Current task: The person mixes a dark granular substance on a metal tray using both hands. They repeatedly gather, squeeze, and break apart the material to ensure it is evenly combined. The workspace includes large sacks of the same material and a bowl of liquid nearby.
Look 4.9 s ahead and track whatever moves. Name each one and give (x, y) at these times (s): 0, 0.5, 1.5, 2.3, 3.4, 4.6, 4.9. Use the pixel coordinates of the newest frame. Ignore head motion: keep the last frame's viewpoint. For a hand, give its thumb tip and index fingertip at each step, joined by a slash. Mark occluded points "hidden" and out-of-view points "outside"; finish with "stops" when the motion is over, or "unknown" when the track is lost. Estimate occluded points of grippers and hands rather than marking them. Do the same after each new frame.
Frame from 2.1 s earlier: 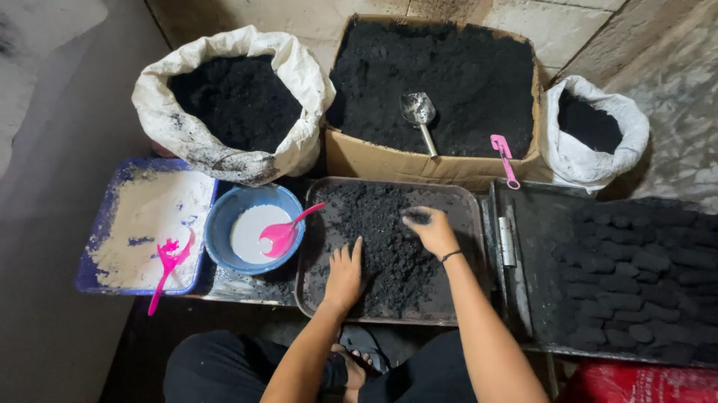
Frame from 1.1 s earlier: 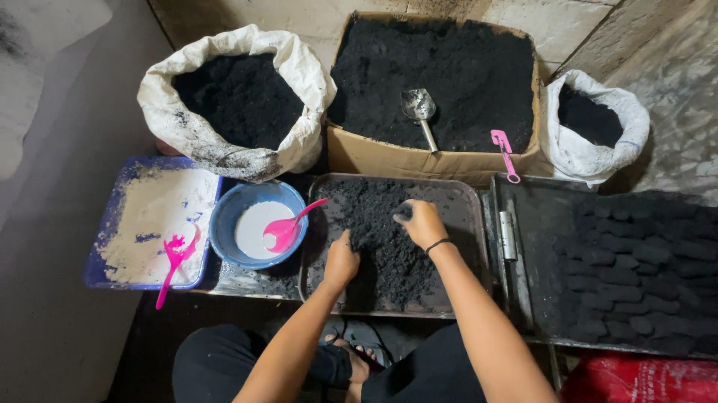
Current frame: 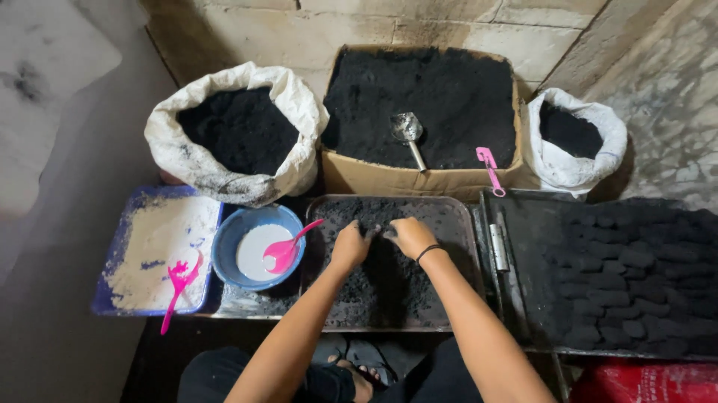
left hand: (372, 231)/(361, 227) (364, 232)/(365, 226) (348, 314)/(335, 252) (357, 312)/(337, 249) (356, 211)/(341, 194) (355, 196)/(359, 188) (357, 200)/(357, 188)
right hand: (394, 237)/(392, 224) (396, 231)/(393, 221) (397, 227)/(395, 218) (392, 237)/(387, 222) (401, 196)/(403, 193) (384, 190)/(380, 197) (384, 189)/(383, 195)

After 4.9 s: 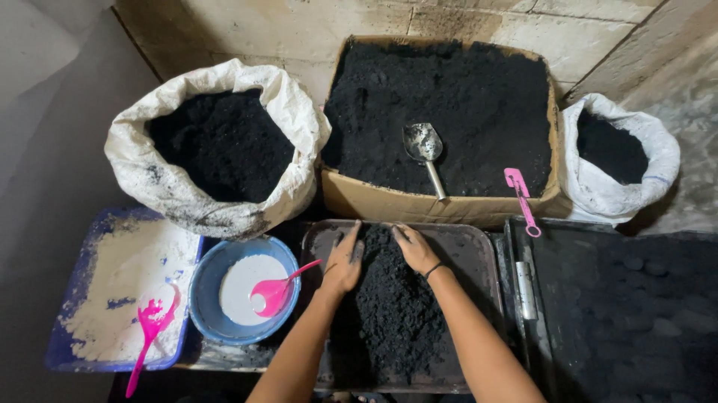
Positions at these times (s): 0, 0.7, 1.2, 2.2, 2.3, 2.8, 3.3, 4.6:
pile of damp black granular mixture: (393, 300) (392, 301) (391, 308) (388, 319) (388, 318) (387, 322) (386, 323) (387, 330)
left hand: (362, 241)/(361, 222) (357, 229)/(358, 229) (405, 318)/(385, 268) (393, 382)/(348, 310) (379, 380)/(348, 311) (372, 375)/(345, 313) (379, 374)/(345, 313) (389, 374)/(346, 311)
right hand: (395, 228)/(393, 230) (374, 225)/(382, 220) (387, 285)/(385, 260) (406, 302)/(403, 277) (409, 298)/(403, 276) (410, 307)/(400, 278) (405, 302)/(399, 277) (393, 305)/(393, 282)

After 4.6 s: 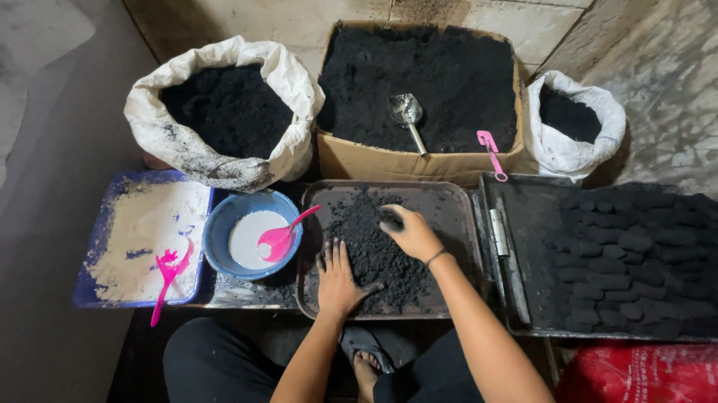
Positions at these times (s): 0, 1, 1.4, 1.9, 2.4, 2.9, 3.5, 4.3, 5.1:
left hand: (381, 289)/(343, 241) (367, 284)/(345, 234) (364, 278)/(347, 235) (349, 256)/(349, 243) (355, 244)/(347, 225) (379, 268)/(360, 208) (352, 279)/(336, 219) (377, 254)/(354, 219) (346, 245)/(348, 228)
right hand: (382, 223)/(381, 208) (385, 282)/(408, 226) (389, 270)/(402, 226) (400, 251)/(400, 222) (401, 231)/(400, 211) (394, 233)/(389, 211) (381, 266)/(406, 210) (377, 252)/(387, 213) (412, 236)/(400, 216)

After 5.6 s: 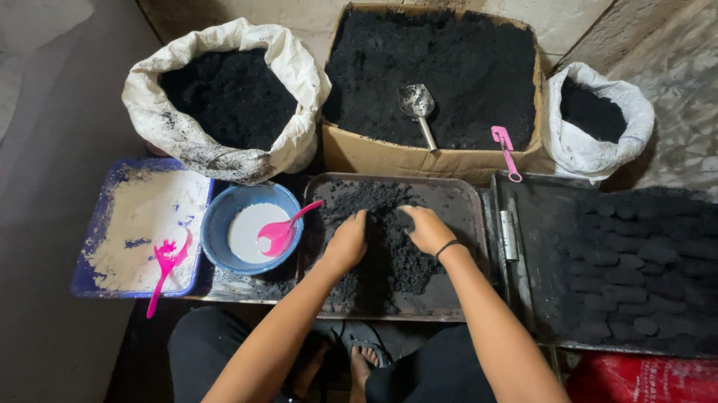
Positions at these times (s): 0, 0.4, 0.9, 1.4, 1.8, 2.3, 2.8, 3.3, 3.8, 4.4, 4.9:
left hand: (359, 242)/(360, 213) (365, 231)/(367, 215) (364, 230)/(367, 221) (370, 225)/(377, 216) (366, 276)/(351, 219) (364, 272)/(356, 231) (349, 297)/(348, 230) (360, 293)/(348, 225) (377, 274)/(363, 213) (382, 253)/(374, 223) (371, 248)/(370, 220)
right hand: (407, 229)/(403, 208) (405, 229)/(402, 210) (410, 228)/(403, 211) (406, 227)/(403, 210) (381, 242)/(378, 219) (390, 229)/(390, 206) (406, 266)/(425, 214) (405, 282)/(420, 224) (386, 279)/(406, 217) (397, 269)/(407, 232) (410, 256)/(409, 231)

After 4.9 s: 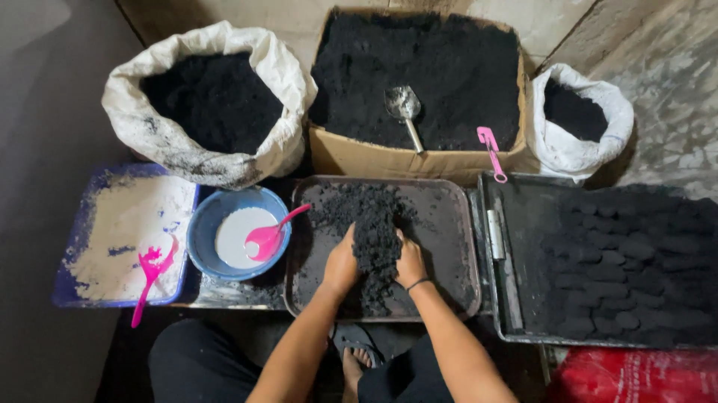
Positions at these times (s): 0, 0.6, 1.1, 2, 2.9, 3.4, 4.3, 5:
left hand: (360, 250)/(359, 221) (347, 239)/(350, 223) (355, 236)/(357, 216) (353, 280)/(353, 219) (338, 250)/(345, 226) (359, 260)/(363, 221) (367, 281)/(346, 214) (357, 265)/(345, 217)
right hand: (399, 257)/(398, 232) (386, 244)/(394, 216) (387, 235)/(391, 210) (365, 274)/(368, 209) (380, 240)/(375, 220) (388, 238)/(379, 216) (364, 248)/(369, 188) (356, 243)/(366, 206)

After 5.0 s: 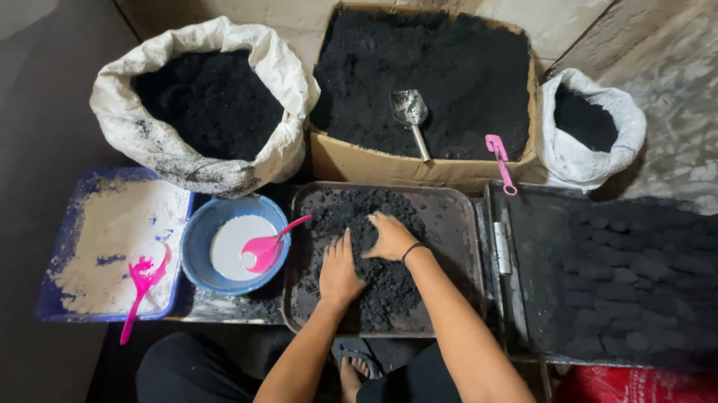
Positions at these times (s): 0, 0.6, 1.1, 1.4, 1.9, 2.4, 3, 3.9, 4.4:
pile of damp black granular mixture: (370, 253) (374, 259) (372, 262) (376, 257) (374, 258) (378, 268) (372, 272) stops
left hand: (358, 280)/(346, 230) (356, 281)/(354, 238) (362, 278)/(330, 226) (349, 241)/(315, 207) (364, 230)/(345, 196) (359, 224)/(349, 203) (360, 303)/(368, 230) (354, 290)/(359, 245) (348, 288)/(359, 239)
right hand: (357, 258)/(369, 217) (387, 256)/(379, 234) (388, 259)/(390, 221) (406, 218)/(411, 205) (377, 203)/(376, 195) (370, 240)/(370, 226) (373, 303)/(375, 232) (376, 284)/(376, 245) (387, 282)/(379, 231)

